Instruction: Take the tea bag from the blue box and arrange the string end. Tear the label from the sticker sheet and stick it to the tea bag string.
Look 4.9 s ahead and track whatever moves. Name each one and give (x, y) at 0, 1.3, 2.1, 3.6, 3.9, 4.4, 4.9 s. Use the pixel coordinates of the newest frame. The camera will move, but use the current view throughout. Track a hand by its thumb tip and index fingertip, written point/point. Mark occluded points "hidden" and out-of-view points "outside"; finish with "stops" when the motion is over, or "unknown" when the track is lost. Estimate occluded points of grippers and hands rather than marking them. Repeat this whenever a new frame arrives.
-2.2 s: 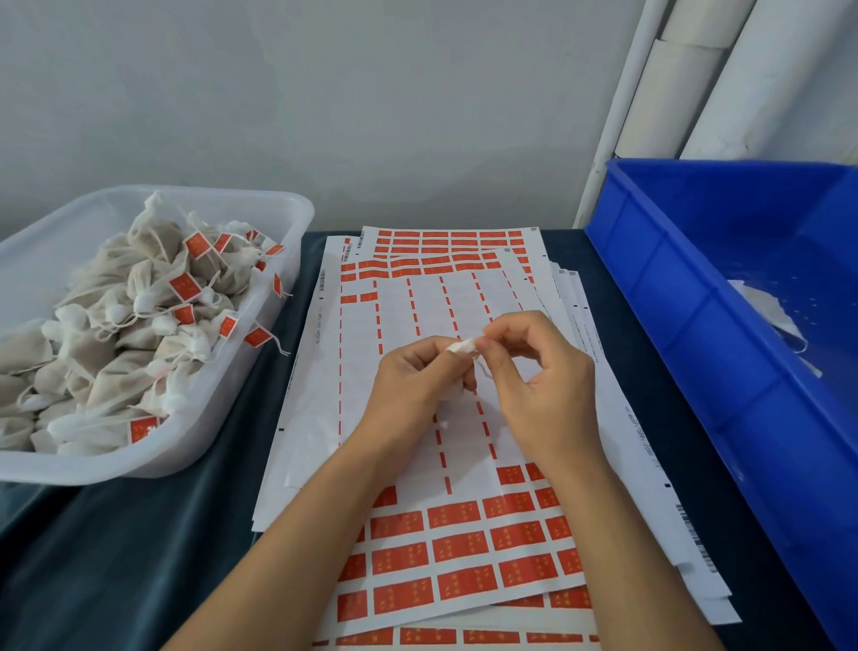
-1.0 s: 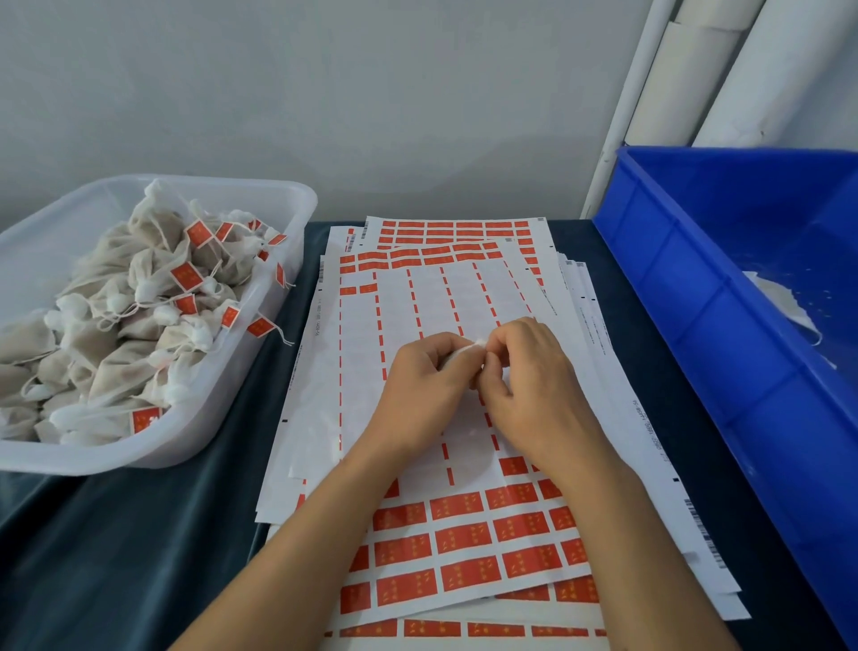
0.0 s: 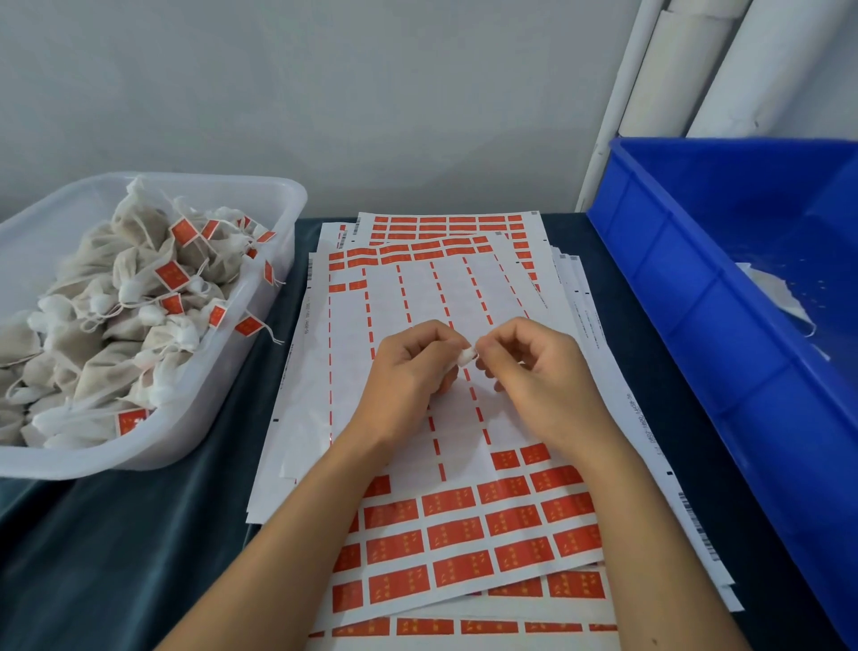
white drawstring tea bag: (465, 358) (459, 368) (437, 377) (470, 400) (478, 400) (482, 394) (481, 393)
left hand: (460, 337)/(478, 359) (493, 355)/(500, 374) (450, 324)/(466, 336) (485, 341)/(496, 350) (483, 331)/(493, 335) (483, 329)/(492, 330) (481, 330)/(488, 329)
right hand: (482, 335)/(479, 349) (527, 325)/(502, 313) (530, 324)/(523, 339) (524, 457)/(548, 440) (522, 437)/(543, 416) (530, 425)/(553, 400) (535, 424)/(554, 398)

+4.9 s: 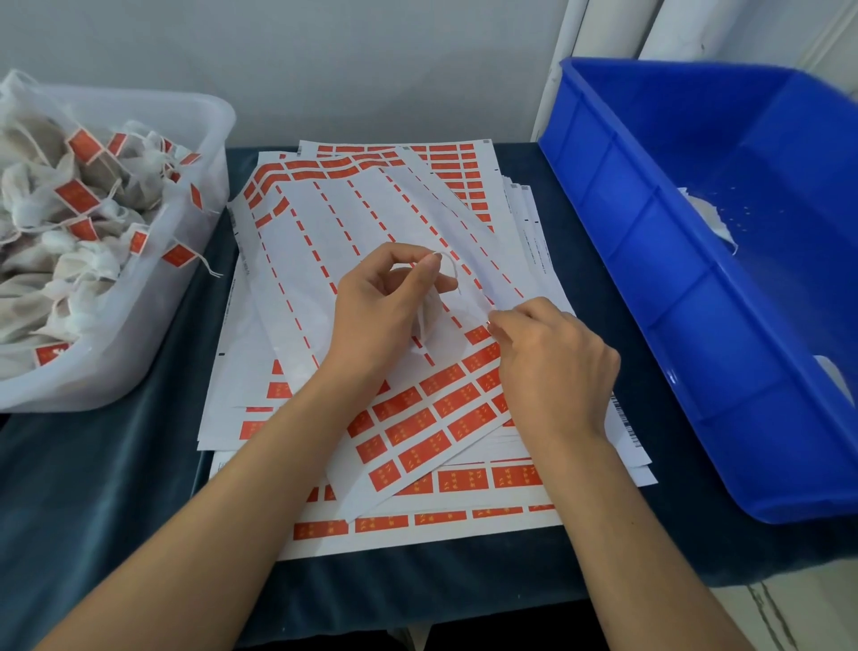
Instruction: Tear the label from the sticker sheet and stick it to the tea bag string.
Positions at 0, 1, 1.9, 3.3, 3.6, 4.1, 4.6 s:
white drawstring tea bag: (429, 314) (423, 316) (395, 330) (402, 323) (404, 328) (396, 336) (392, 330)
red sticker label: hidden (506, 256) (471, 265) (442, 279) (444, 279) (439, 277) (428, 252)
left hand: (427, 250)/(434, 251) (421, 255)/(430, 261) (416, 255)/(430, 268) (426, 257)/(442, 271) (426, 259)/(444, 274) (425, 259)/(440, 281) (412, 252)/(426, 264)
right hand: (481, 341)/(500, 318) (515, 255)/(530, 246) (469, 243)/(467, 237) (455, 255)/(450, 251) (448, 259)/(449, 252) (436, 258)/(457, 220) (441, 263)/(428, 271)

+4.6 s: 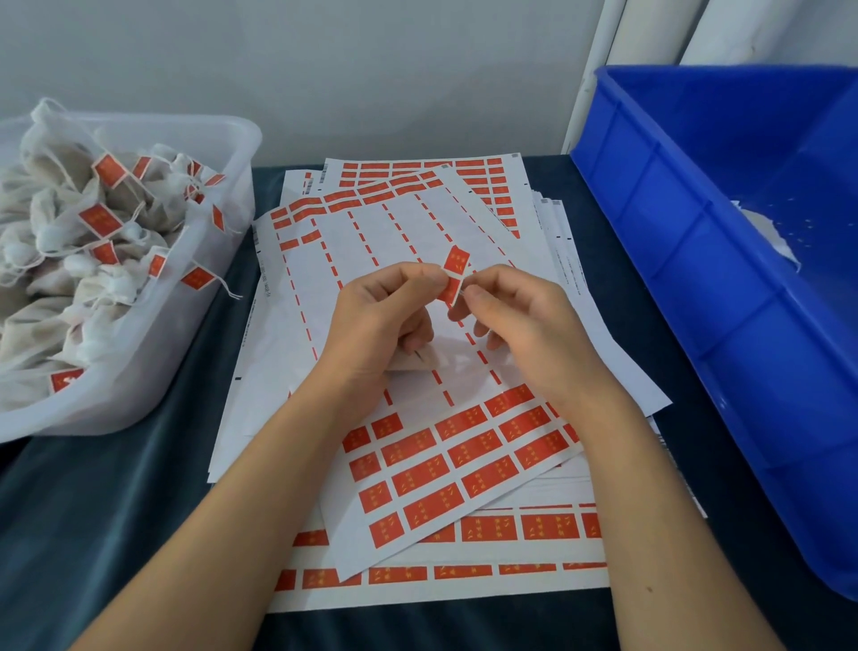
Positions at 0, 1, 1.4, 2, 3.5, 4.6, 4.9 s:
white drawstring tea bag: (414, 357) (419, 361) (408, 312) (409, 318) (399, 374) (401, 380) (400, 382)
red sticker label: (453, 274) (459, 280) (470, 292) (458, 293) (466, 310) (473, 305) (474, 306)
left hand: (436, 274)/(451, 287) (445, 281)/(456, 291) (452, 283)/(451, 263) (465, 285)/(464, 267) (461, 283)/(463, 296) (464, 294)/(476, 308) (462, 295)/(475, 311)
right hand: (467, 286)/(453, 294) (467, 277)/(466, 273) (472, 284)/(468, 291) (485, 269)/(482, 272) (479, 270)/(481, 268) (484, 269)/(484, 269) (486, 267)/(486, 268)

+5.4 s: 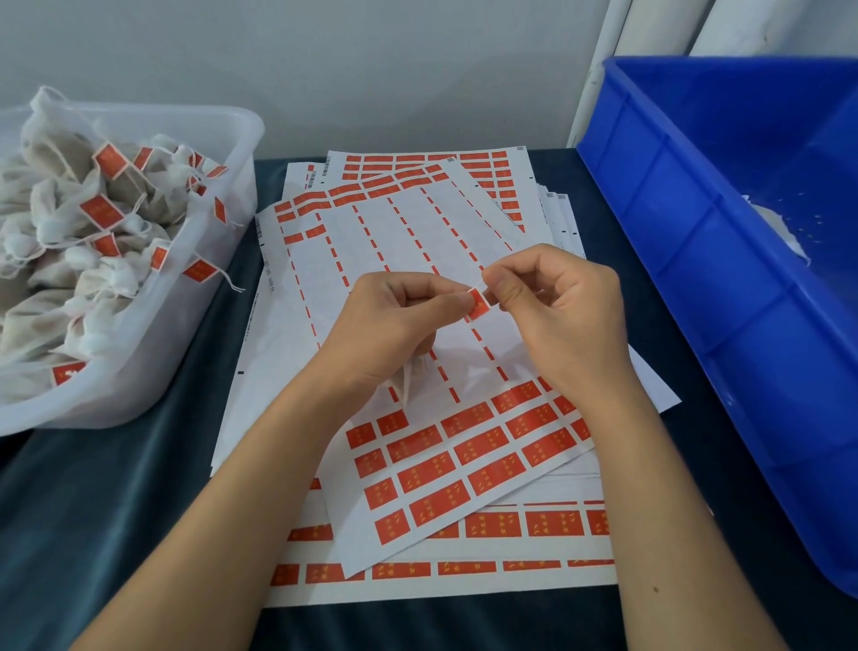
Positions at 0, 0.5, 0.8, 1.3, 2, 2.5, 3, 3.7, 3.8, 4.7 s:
white drawstring tea bag: (404, 377) (407, 374) (409, 373) (406, 376) (408, 376) (410, 380) (413, 386) (417, 379) (420, 352) (88, 157)
left hand: (467, 291)/(479, 308) (460, 285)/(471, 302) (460, 283)/(469, 299) (458, 286)/(467, 305) (455, 287)/(465, 301) (464, 289)/(469, 299) (459, 292)/(471, 305) (463, 299)/(460, 302) (454, 320)/(443, 311) (37, 125)/(49, 138)
right hand: (490, 264)/(489, 265) (476, 288)/(473, 270) (479, 294)/(476, 270) (479, 282)/(475, 288) (473, 286)/(470, 295) (481, 287)/(476, 297) (477, 295)/(474, 305) (473, 287)/(474, 296) (472, 283)/(477, 291) (112, 321)/(72, 204)

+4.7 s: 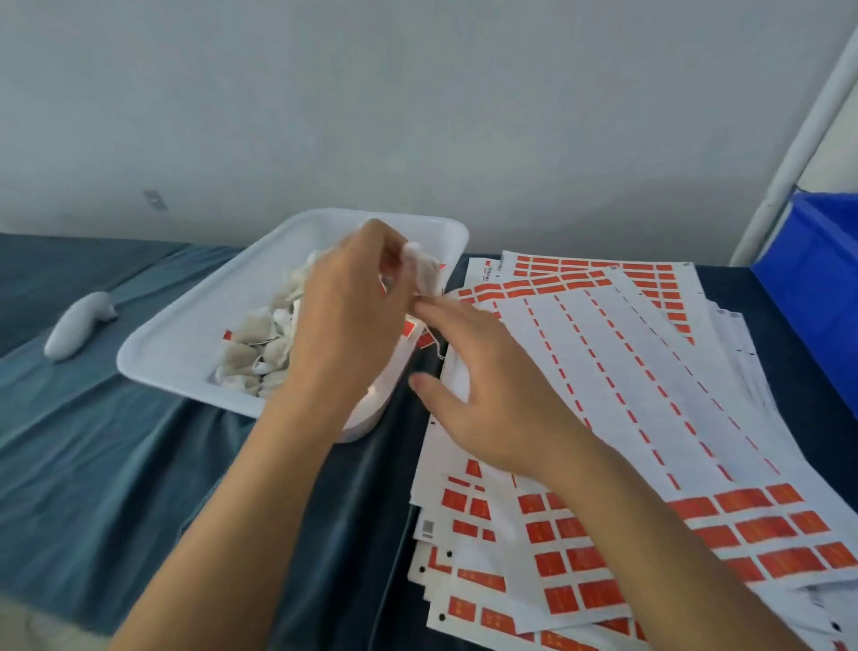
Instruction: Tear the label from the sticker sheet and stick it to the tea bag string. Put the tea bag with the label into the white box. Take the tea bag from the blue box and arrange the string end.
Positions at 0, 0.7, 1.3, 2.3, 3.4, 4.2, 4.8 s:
white drawstring tea bag: (420, 271) (397, 283) (381, 291) stops
sheet of red stickers: (610, 409) (610, 409) (600, 418) (622, 446) (603, 448) stops
white drawstring tea bag: outside outside outside outside outside (657, 411) (663, 420)
left hand: (397, 251)/(397, 257) (384, 300)/(396, 303) (692, 444)/(705, 398) (739, 509)/(723, 476) (740, 428)/(726, 395) (659, 376)/(654, 378) (692, 399)/(694, 415)
right hand: (401, 372)/(402, 297) (421, 334)/(415, 332) (710, 420)/(715, 437) outside outside (698, 349)/(677, 350) (743, 325)/(712, 327)

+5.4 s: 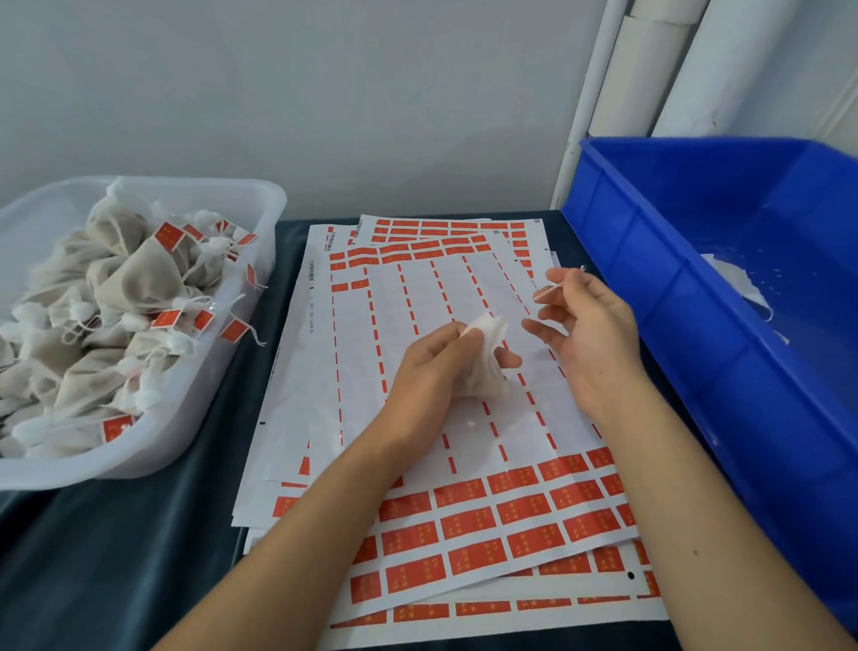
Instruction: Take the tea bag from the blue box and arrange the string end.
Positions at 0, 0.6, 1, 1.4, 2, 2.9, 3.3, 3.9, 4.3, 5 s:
white drawstring tea bag: (481, 358) (474, 352) (487, 357) (499, 360) (489, 358) (457, 330) (465, 353) (459, 341) (452, 336) (464, 333)
left hand: (481, 328)/(499, 340) (474, 326)/(496, 337) (497, 341)/(492, 347) (492, 351)/(494, 367) (483, 331)/(512, 360) (461, 318)/(479, 348) (484, 348)/(485, 355) (474, 327)/(473, 335) (464, 322)/(471, 336) (476, 324)/(492, 357)
right hand: (569, 272)/(546, 272) (495, 316)/(481, 296) (521, 304)/(508, 302) (531, 301)/(521, 298) (536, 299)/(526, 295) (476, 336)/(479, 328) (487, 323)/(484, 327) (484, 327)/(473, 332) (479, 331)/(469, 335) (484, 321)/(486, 313)

